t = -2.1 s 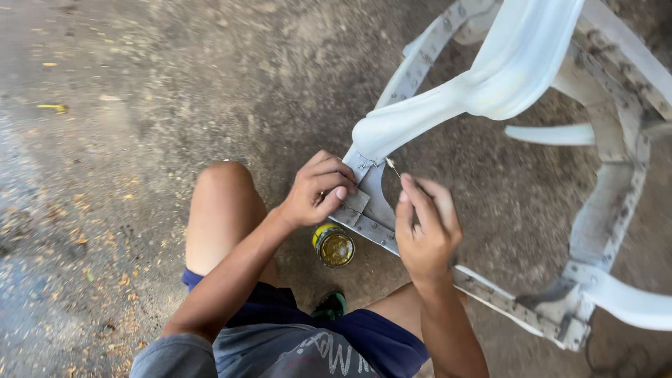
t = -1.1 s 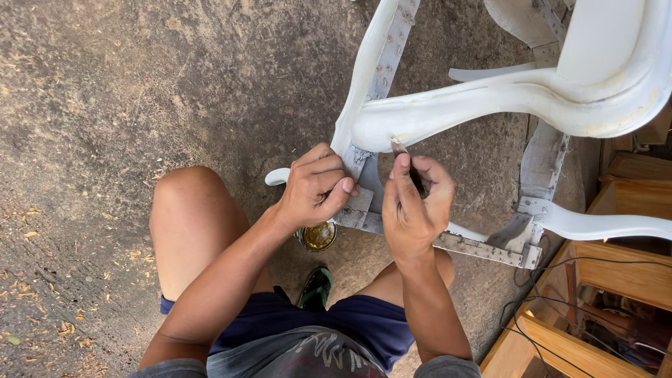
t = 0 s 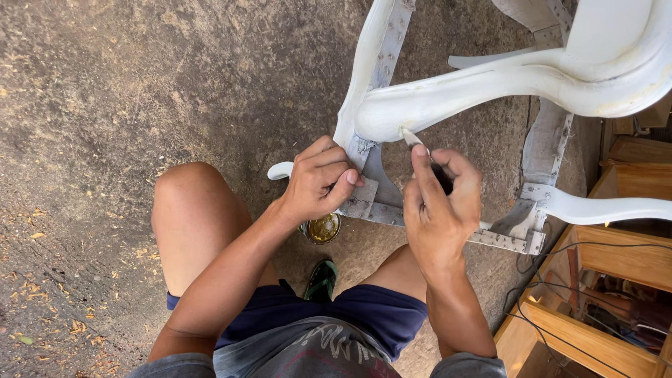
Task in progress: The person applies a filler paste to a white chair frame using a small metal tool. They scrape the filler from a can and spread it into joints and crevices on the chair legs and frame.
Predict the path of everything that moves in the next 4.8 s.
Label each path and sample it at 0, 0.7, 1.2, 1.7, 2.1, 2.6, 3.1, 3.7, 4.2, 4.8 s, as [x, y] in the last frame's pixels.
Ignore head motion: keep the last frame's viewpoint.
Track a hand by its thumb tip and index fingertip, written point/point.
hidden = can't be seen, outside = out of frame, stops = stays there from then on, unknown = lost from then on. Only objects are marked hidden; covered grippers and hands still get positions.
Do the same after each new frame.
small knife with black handle: [423, 154] [417, 160] [420, 153] [417, 161] [413, 157] [421, 153] [424, 152] [415, 156] [427, 154] [435, 143]

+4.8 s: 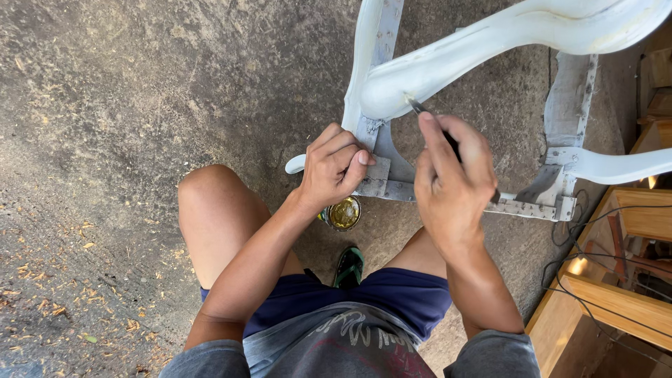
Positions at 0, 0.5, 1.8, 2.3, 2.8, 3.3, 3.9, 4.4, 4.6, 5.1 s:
small knife with black handle: [433, 120] [449, 176] [396, 218] [396, 224] [398, 207] [392, 200] [337, 196] [350, 204] [340, 194] [347, 200]
round gold can lid: [344, 212] [344, 212] hidden hidden [342, 186] [334, 183] [280, 165] stops
left hand: [368, 151]/[368, 163] [371, 159]/[372, 167] [346, 216]/[345, 176] [345, 212]/[345, 177] [347, 199]/[346, 168] [346, 204]/[328, 170] [305, 169]/[280, 147] [301, 167]/[278, 143] [302, 167]/[279, 144] [301, 168]/[278, 149]
right hand: [427, 148]/[418, 123] [452, 183]/[452, 170] [399, 221]/[395, 211] [399, 228]/[394, 219] [401, 212]/[396, 204] [395, 209]/[392, 200] [344, 203]/[336, 193] [355, 207]/[347, 194] [349, 201]/[339, 191] [355, 204]/[350, 199]

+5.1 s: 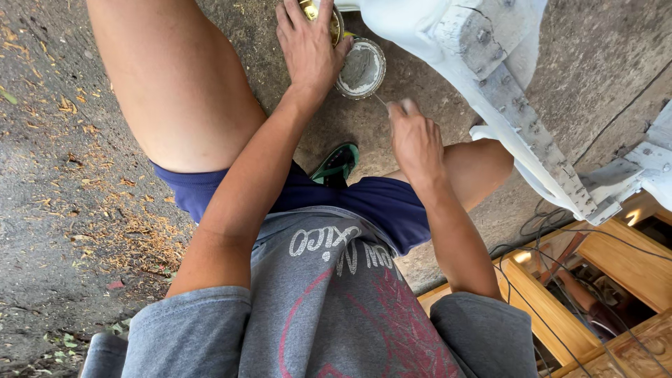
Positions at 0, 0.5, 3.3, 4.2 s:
small knife with black handle: [387, 106] [389, 96] [357, 94] [404, 138]
round gold can lid: [318, 20] [326, 26] [312, 44] [306, 49]
left hand: [346, 40]/outside [353, 46]/outside [340, 51]/[322, 21] [331, 54]/[315, 32]
right hand: [395, 116]/[393, 107] [400, 112]/[397, 95] [364, 104]/[362, 90] [408, 143]/[405, 131]

